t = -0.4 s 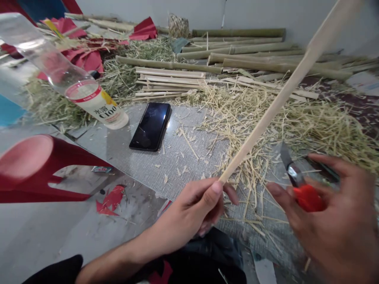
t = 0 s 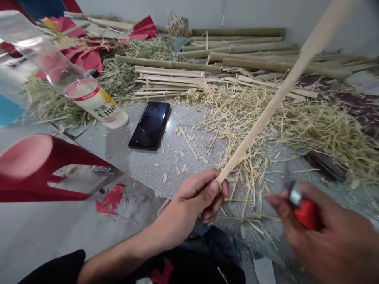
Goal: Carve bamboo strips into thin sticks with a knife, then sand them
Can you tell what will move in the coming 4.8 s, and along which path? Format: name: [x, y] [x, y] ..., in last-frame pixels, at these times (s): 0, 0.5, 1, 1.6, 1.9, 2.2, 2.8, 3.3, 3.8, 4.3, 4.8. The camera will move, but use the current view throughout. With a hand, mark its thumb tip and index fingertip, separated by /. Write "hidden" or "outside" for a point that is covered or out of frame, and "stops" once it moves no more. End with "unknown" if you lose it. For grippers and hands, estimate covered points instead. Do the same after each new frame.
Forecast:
long flat bamboo strip: [269, 113] [285, 132] [286, 143] [282, 141] [279, 138] [278, 144] [270, 137] [279, 138] [288, 135] [264, 147] [268, 151]
red-handled utility knife: [301, 205] [249, 212] [246, 212] [247, 219] [246, 220] [249, 219] [250, 215] [266, 207] [258, 215] [274, 201] [304, 191]
left hand: [224, 180]/[225, 200] [233, 223]/[226, 186] [250, 235]/[227, 221] [260, 243]/[231, 220] [260, 243]/[230, 224] [258, 237]/[232, 222] [266, 229]/[222, 223] [235, 207]/[236, 217] [257, 229]/[235, 235] [261, 232]/[216, 232] [242, 216]/[205, 232]
right hand: [270, 197]/[288, 213] [229, 211]/[244, 209] [227, 214]/[246, 204] [226, 219]/[252, 230] [225, 221]/[253, 230] [229, 225]/[257, 232] [232, 216]/[258, 226] [246, 210]/[267, 220] [233, 216]/[255, 216] [255, 203]/[273, 208] [281, 188]/[304, 202]

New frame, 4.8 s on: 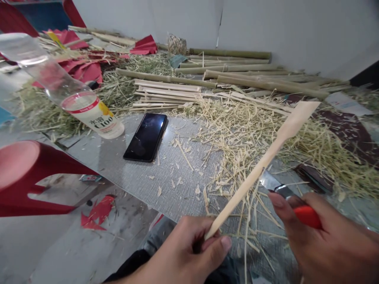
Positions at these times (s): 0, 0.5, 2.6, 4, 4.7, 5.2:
long flat bamboo strip: [261, 167] [263, 170] [257, 198] [304, 181] [294, 173] [261, 142]
red-handled utility knife: [297, 207] [306, 204] [365, 223] [262, 227] [263, 221] [296, 214]
left hand: [237, 235]/[200, 253] [228, 235]/[206, 254] [202, 190]/[212, 196] [234, 203]/[226, 228] [232, 203]/[225, 230] [208, 193]/[205, 220]
right hand: [276, 204]/[298, 218] [275, 202]/[267, 197] [299, 205]/[296, 202] [239, 228]/[252, 216] [236, 224]/[265, 234] [279, 211]/[290, 228]

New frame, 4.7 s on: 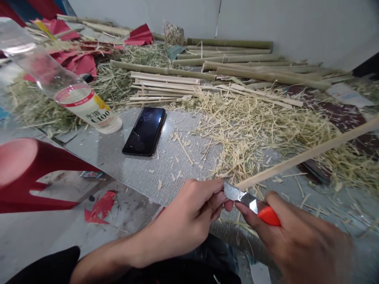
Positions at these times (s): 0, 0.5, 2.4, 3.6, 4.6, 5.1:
long flat bamboo strip: [293, 162] [260, 133] [261, 144] [232, 135] [263, 150] [266, 142]
red-handled utility knife: [262, 211] [294, 203] [268, 209] [281, 205] hidden [239, 214]
left hand: [231, 194]/[224, 219] [207, 185]/[205, 210] [199, 196]/[198, 221] [193, 197]/[200, 213] [201, 203]/[199, 231] [209, 210]/[205, 232]
right hand: [235, 213]/[263, 222] [277, 200]/[287, 216] [258, 205]/[272, 219] [260, 211]/[274, 218] unknown

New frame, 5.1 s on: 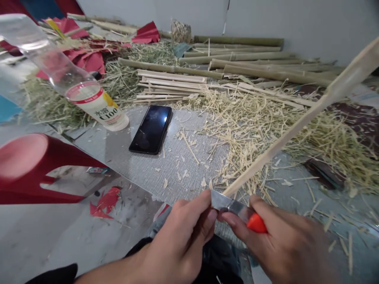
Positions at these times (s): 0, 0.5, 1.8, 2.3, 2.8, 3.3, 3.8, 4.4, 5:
long flat bamboo strip: [281, 143] [245, 151] [239, 153] [257, 165] [243, 157] [252, 161] [236, 158] [272, 140] [277, 138]
red-handled utility knife: [249, 217] hidden hidden [259, 208] [282, 211] [262, 204] [295, 196] [270, 202] [244, 226]
left hand: [217, 211]/[213, 233] [207, 210]/[207, 236] [196, 205]/[196, 230] [202, 209]/[214, 210] [193, 207]/[197, 225] [201, 217]/[203, 235] [198, 206]/[199, 225] [219, 204]/[220, 230] [212, 214]/[207, 241]

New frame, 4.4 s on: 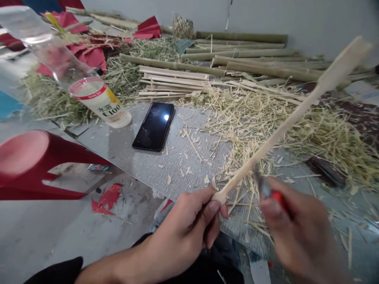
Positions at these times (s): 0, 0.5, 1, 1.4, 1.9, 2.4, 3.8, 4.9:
long flat bamboo strip: [276, 136] [282, 134] [259, 142] [278, 135] [273, 138] [281, 167] [279, 166] [271, 142]
red-handled utility knife: [274, 197] [247, 220] [292, 206] [246, 220] [261, 217] [318, 195] [244, 219] [258, 224]
left hand: [223, 200]/[223, 224] [216, 209]/[211, 234] [209, 204]/[212, 230] [217, 206]/[210, 233] [213, 202]/[215, 227] [206, 211]/[202, 239] [207, 196]/[217, 212] [219, 206]/[220, 221]
right hand: [253, 196]/[265, 215] [220, 220]/[247, 224] [272, 207]/[286, 218] [222, 220]/[242, 225] [245, 220]/[263, 229] [283, 190]/[300, 203] [225, 219]/[240, 217] [234, 227]/[255, 239]

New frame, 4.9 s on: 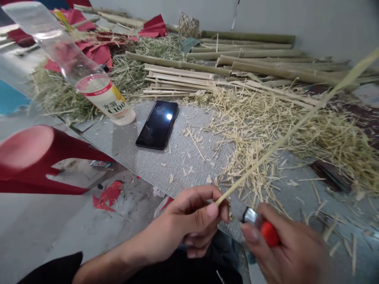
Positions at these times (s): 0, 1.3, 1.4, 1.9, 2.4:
long flat bamboo strip: [278, 144] [293, 164] [296, 160] [297, 180] [305, 183]
red-handled utility knife: [262, 226] [284, 203] [285, 201] [312, 206] [323, 211]
left hand: [224, 206]/[224, 221] [232, 213]/[218, 222] [232, 216]/[220, 224] [225, 216]/[222, 232] [240, 208]/[233, 223]

